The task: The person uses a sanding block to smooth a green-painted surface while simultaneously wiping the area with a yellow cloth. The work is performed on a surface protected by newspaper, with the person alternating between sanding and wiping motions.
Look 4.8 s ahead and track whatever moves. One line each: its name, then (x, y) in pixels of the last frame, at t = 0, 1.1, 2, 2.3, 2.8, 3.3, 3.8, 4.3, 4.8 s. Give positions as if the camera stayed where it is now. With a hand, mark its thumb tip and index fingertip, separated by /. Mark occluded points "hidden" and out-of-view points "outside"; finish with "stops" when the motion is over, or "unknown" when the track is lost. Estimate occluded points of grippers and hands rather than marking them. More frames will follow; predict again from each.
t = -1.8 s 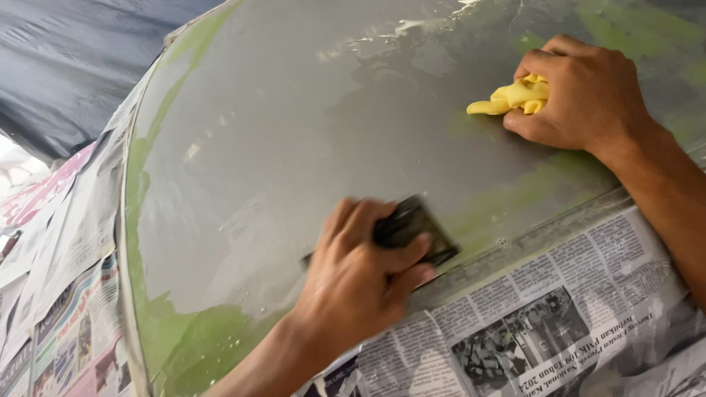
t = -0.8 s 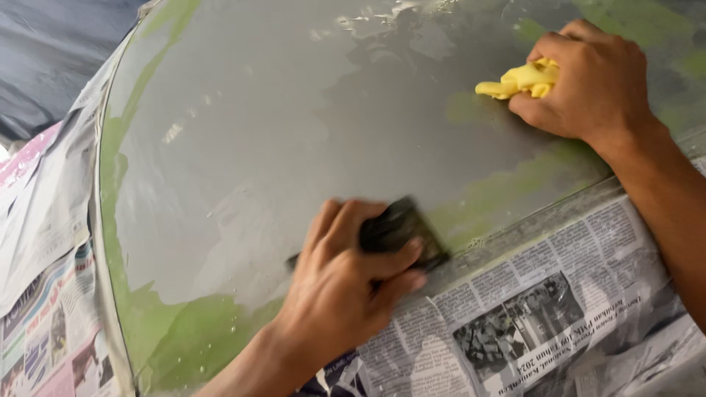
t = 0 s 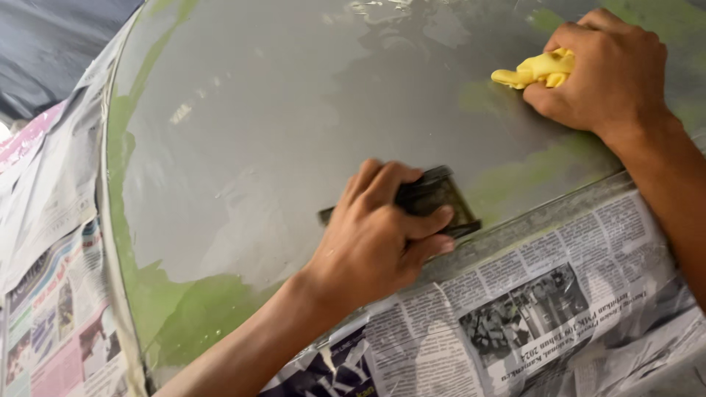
black sanding block: (405, 213) (410, 216) (357, 227) (356, 239) (340, 263) (397, 212) (407, 196) (355, 252) (344, 274)
left hand: (445, 256)/(444, 221) (447, 260)/(444, 226) (384, 268)/(389, 237) (391, 278)/(397, 246) (383, 300)/(394, 267) (427, 251)/(434, 225) (439, 231)/(446, 202) (391, 292)/(399, 255) (386, 316)/(398, 272)

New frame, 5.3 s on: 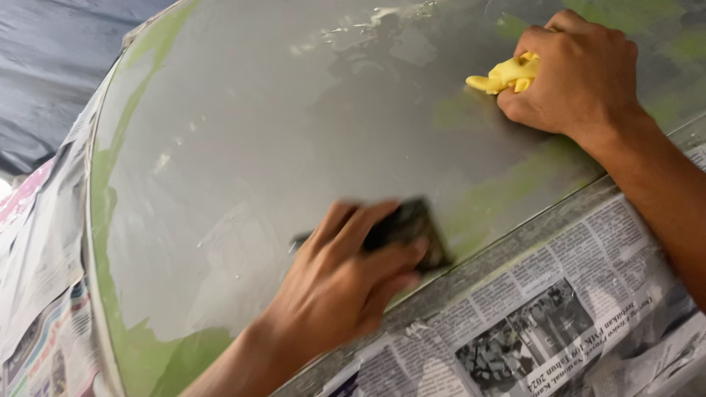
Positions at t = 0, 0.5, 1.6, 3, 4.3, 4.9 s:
black sanding block: (375, 245) (377, 202) (341, 287) (393, 202) (374, 193) (381, 257)
yellow cloth: (514, 74) (521, 75) (521, 71) (537, 61) (524, 68) (517, 76)
left hand: (415, 283)/(417, 253) (410, 232)/(412, 203) (386, 318)/(388, 284) (429, 235)/(433, 204) (411, 221)/(413, 190) (426, 293)/(427, 261)
right hand: (516, 89)/(532, 62) (511, 86)/(534, 65) (523, 85)/(537, 62) (527, 77)/(546, 41) (516, 82)/(536, 55) (519, 93)/(532, 61)

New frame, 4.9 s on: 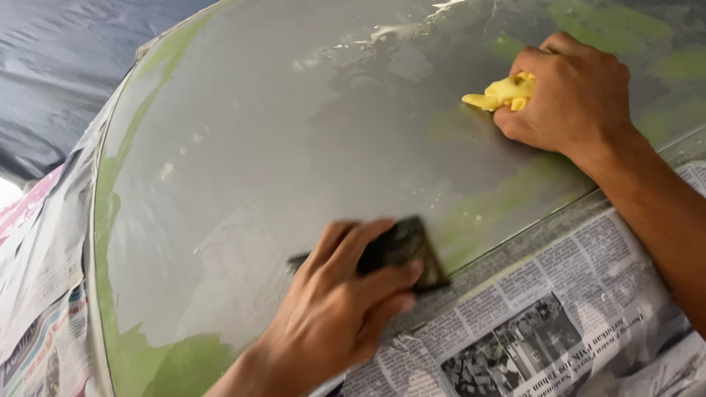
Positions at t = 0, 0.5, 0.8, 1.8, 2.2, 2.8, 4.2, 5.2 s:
black sanding block: (373, 267) (374, 242) (344, 279) (376, 230) (208, 294) (200, 293) (290, 268) (367, 247)
yellow cloth: (510, 93) (507, 86) (499, 95) (523, 73) (403, 130) (304, 164) (304, 164) (116, 288)
left hand: (416, 303)/(417, 271) (406, 273)/(400, 244) (389, 307)/(383, 275) (418, 262)/(418, 233) (240, 306)/(239, 278) (240, 305)/(236, 271) (212, 202)/(179, 117) (231, 271)/(203, 230)
right hand: (512, 108)/(524, 79) (504, 98)/(523, 78) (504, 105)/(522, 85) (522, 89)/(544, 54) (402, 151)/(414, 106) (489, 226)/(542, 135) (295, 311)/(272, 255) (357, 299)/(361, 233)

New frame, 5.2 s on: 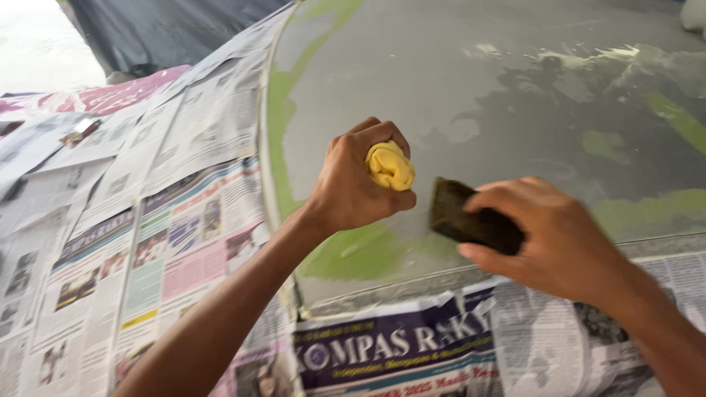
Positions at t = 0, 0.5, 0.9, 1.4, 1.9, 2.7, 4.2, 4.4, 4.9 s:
black sanding block: (485, 221) (398, 214) (330, 209) (339, 231) (327, 193) (313, 185) (315, 195) (316, 197) (329, 216)
yellow cloth: (388, 167) (358, 177) (289, 144) (265, 130) (253, 121) (258, 125) (248, 130) stops
left hand: (409, 194)/(402, 158) (388, 212)/(394, 169) (331, 170)/(330, 133) (307, 144)/(307, 115) (288, 120)/(295, 106) (291, 125)/(298, 110) (284, 125)/(291, 111) (286, 125)/(291, 111) (289, 122)/(294, 109)
right hand: (467, 254)/(478, 210) (331, 241)/(352, 224) (309, 232)/(327, 202) (307, 243)/(333, 217) (298, 206)/(324, 188) (288, 198)/(307, 180) (295, 217)/(314, 193) (291, 220)/(310, 198) (305, 247)/(323, 218)

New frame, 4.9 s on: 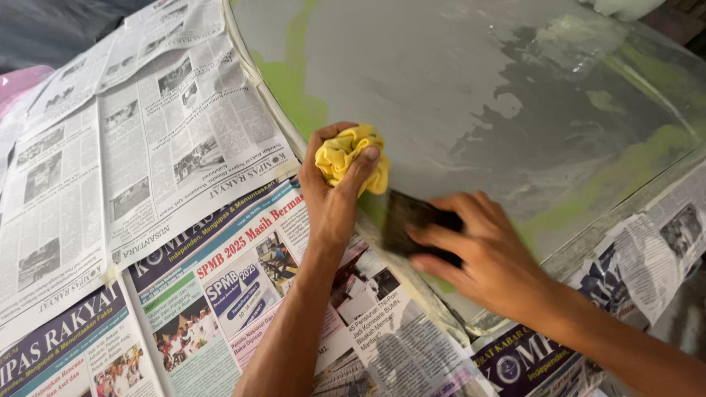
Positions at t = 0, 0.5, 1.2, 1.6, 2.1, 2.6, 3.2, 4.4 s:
black sanding block: (434, 233) (458, 244) (537, 132) (530, 138) (510, 146) (507, 242) (476, 255) (435, 226)
yellow cloth: (352, 159) (358, 155) (361, 158) (380, 168) (375, 173) (413, 202) (480, 167) (412, 133)
left hand: (374, 145)/(356, 129) (378, 143)/(359, 127) (383, 146)/(365, 130) (403, 171)/(380, 139) (399, 182)/(379, 145) (437, 218)/(429, 183) (472, 196)/(495, 146) (429, 150)/(424, 108)
right hand: (422, 273)/(422, 237) (437, 279)/(436, 245) (504, 154)/(531, 117) (509, 168)/(517, 152) (499, 182)/(492, 138) (499, 283)/(469, 249) (468, 296)/(433, 262) (441, 265)/(405, 234)

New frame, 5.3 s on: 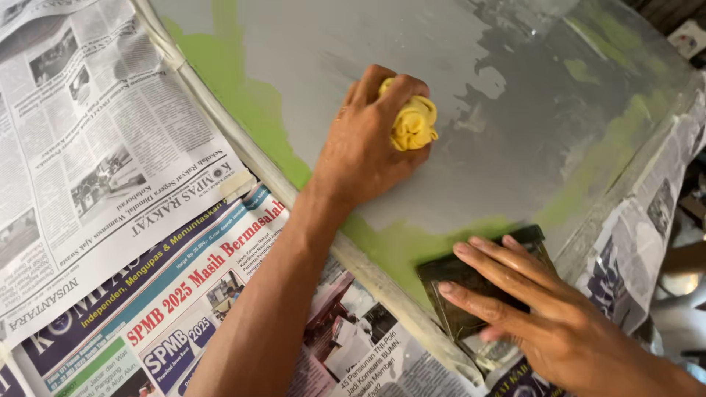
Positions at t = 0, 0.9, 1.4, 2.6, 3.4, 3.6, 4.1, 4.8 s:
black sanding block: (491, 285) (445, 241) (481, 239) (469, 253) (419, 223) (482, 260) (422, 231) (414, 215)
yellow cloth: (409, 119) (401, 118) (397, 115) (403, 112) (406, 114) (400, 111) (383, 113) (388, 110)
left hand: (422, 143)/(422, 91) (417, 139)/(416, 88) (413, 138)/(411, 86) (417, 140)/(416, 86) (440, 143)/(416, 53) (430, 117)/(400, 56) (408, 113)/(377, 66) (414, 107)/(379, 61)
right hand: (477, 329)/(441, 285) (431, 290)/(407, 245) (446, 287)/(440, 230) (462, 308)/(425, 259) (414, 273)/(390, 231) (450, 310)/(423, 258) (398, 281)/(400, 233) (389, 262)/(392, 218)

